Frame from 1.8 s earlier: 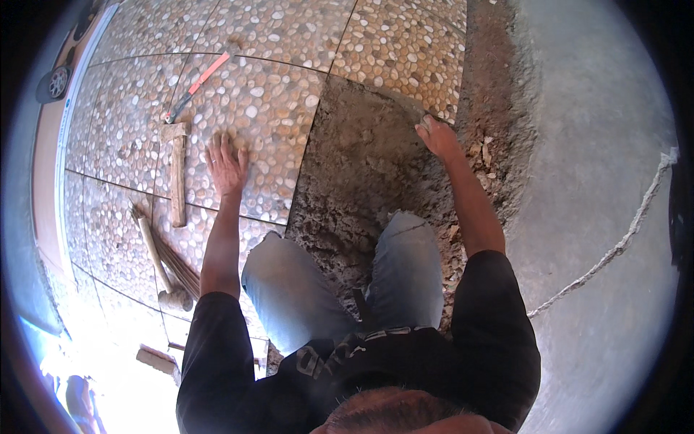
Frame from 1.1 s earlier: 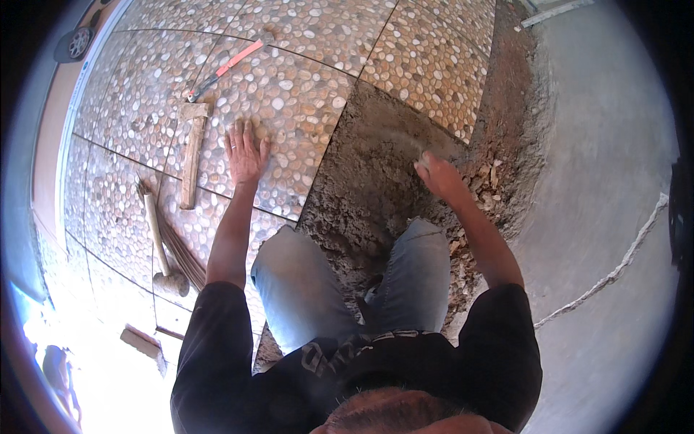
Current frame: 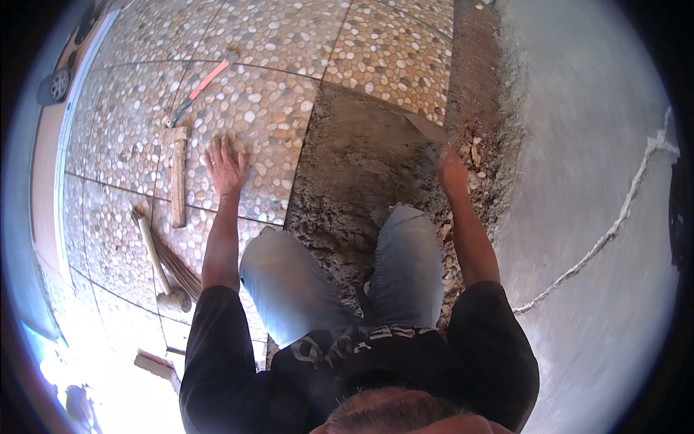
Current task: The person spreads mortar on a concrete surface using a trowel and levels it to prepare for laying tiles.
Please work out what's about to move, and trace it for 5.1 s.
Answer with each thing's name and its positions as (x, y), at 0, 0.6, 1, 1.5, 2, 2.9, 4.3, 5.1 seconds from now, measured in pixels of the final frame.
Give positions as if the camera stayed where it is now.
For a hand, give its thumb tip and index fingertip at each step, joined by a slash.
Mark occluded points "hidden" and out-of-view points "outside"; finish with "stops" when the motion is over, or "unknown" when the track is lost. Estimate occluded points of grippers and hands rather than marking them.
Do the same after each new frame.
trowel with wooden handle: (432, 132) (449, 158) (454, 167) (427, 190) (431, 171) (430, 171) (449, 158) (421, 213)
left hand: (243, 152)/(223, 137) (250, 192)/(231, 153) stops
right hand: (443, 163)/(451, 144) (446, 179)/(453, 181) (445, 185)/(450, 185) (419, 205)/(422, 206) (425, 193)/(423, 198) (423, 186)/(417, 194) (437, 173)/(445, 171) (408, 236)/(411, 235)

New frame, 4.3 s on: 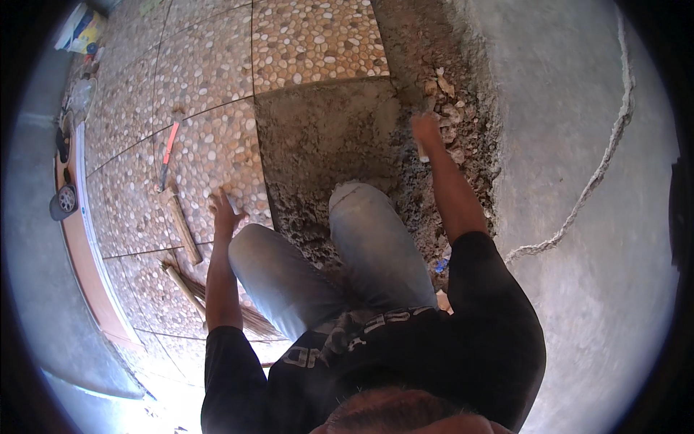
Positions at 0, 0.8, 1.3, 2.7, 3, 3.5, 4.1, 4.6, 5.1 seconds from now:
trowel with wooden handle: (415, 104) (407, 170) (413, 179) (400, 203) (409, 173) (390, 186) (404, 200) (378, 194) (370, 224)
right hand: (409, 123)/(419, 118) (402, 199)/(406, 196) (410, 203)/(419, 197) (412, 227)/(421, 218) (417, 206)/(427, 198) (401, 218)/(409, 203) (419, 234)/(426, 222) (392, 223)/(397, 210) (393, 240)/(396, 226)

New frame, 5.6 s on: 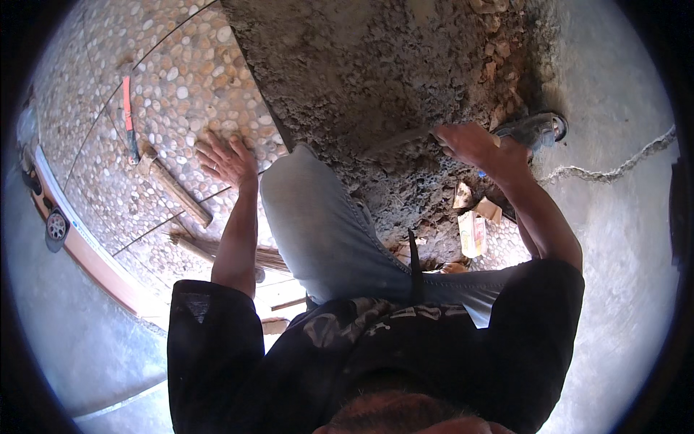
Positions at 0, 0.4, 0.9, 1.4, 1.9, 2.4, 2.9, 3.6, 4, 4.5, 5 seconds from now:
trowel with wooden handle: (408, 138) (407, 125) (344, 124) (414, 170) (422, 166) (465, 76) (438, 73) (443, 23) (439, 135) (427, 0) (374, 48)
right hand: (445, 150)/(443, 134) (445, 142)/(448, 128) (391, 138)/(388, 124) (453, 167)/(448, 155) (462, 171)/(457, 159) (485, 117)/(493, 99) (460, 101)/(465, 87) (459, 51)/(467, 40) (468, 148)/(476, 144) (412, 30)/(425, 33) (386, 85)/(398, 80)

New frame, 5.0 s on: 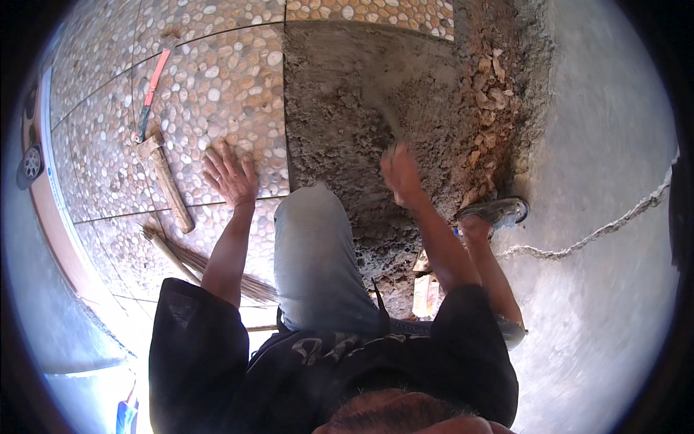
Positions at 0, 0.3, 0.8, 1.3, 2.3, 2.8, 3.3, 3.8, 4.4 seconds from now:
trowel with wooden handle: (387, 117) (439, 134) (414, 113) (401, 104) (420, 169) (407, 166) (397, 175) (413, 174) (399, 200)
right hand: (388, 152)/(398, 150) (404, 172)/(415, 167) (401, 145)/(406, 146) (398, 132)/(406, 135) (405, 196)/(412, 195) (389, 193)/(403, 192) (398, 209)/(407, 202) (390, 199)/(396, 203) (376, 219)/(380, 223)

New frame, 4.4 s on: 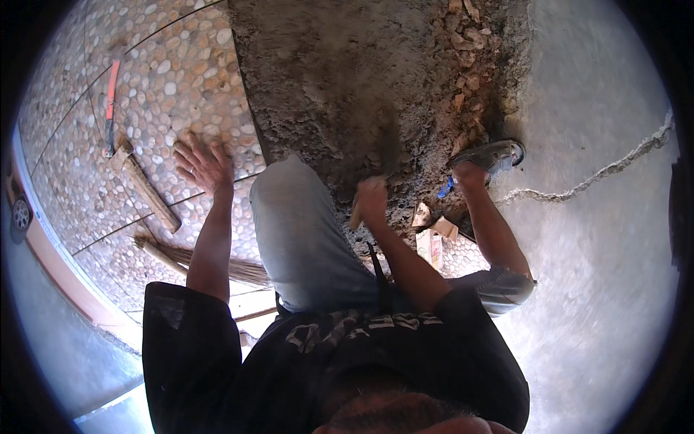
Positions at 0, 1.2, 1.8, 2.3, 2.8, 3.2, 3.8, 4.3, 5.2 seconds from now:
trowel with wooden handle: (385, 155) (364, 126) (410, 17) (391, 39) (399, 25) (323, 26) outside (321, 74) (324, 2)
right hand: (363, 179)/(368, 183) (393, 155)/(398, 137) (384, 44)/(390, 49) (384, 77)/(395, 75) (386, 54)/(390, 58) (314, 53)/(325, 57) (322, 18)/(336, 2) (350, 78)/(359, 64) (338, 25)/(353, 5)

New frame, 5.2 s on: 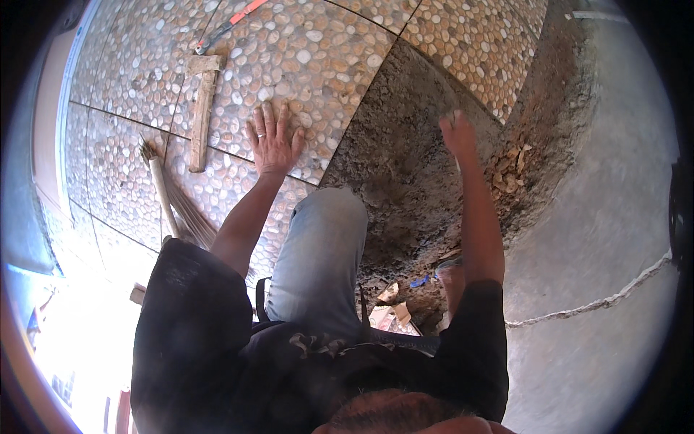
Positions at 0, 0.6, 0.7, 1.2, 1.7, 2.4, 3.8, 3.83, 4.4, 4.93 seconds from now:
trowel with wooden handle: (442, 95) (417, 123) (414, 122) (386, 192) (379, 210) (404, 199) (398, 156) (400, 155) (421, 126) (412, 135)
left hand: (300, 132)/(283, 105) (300, 132)/(282, 107) (300, 131)/(283, 106) (300, 132)/(284, 106) (300, 130)/(285, 105) (282, 140)/(257, 118) (279, 200)/(257, 164) stops
right hand: (441, 120)/(456, 112) (420, 163)/(434, 153) (419, 160)/(433, 148) (400, 209)/(411, 206) (360, 241)/(364, 245) (427, 216)/(432, 198) (423, 170)/(434, 161) (424, 171)/(436, 162) (447, 150)/(459, 136) (443, 154)/(453, 142)

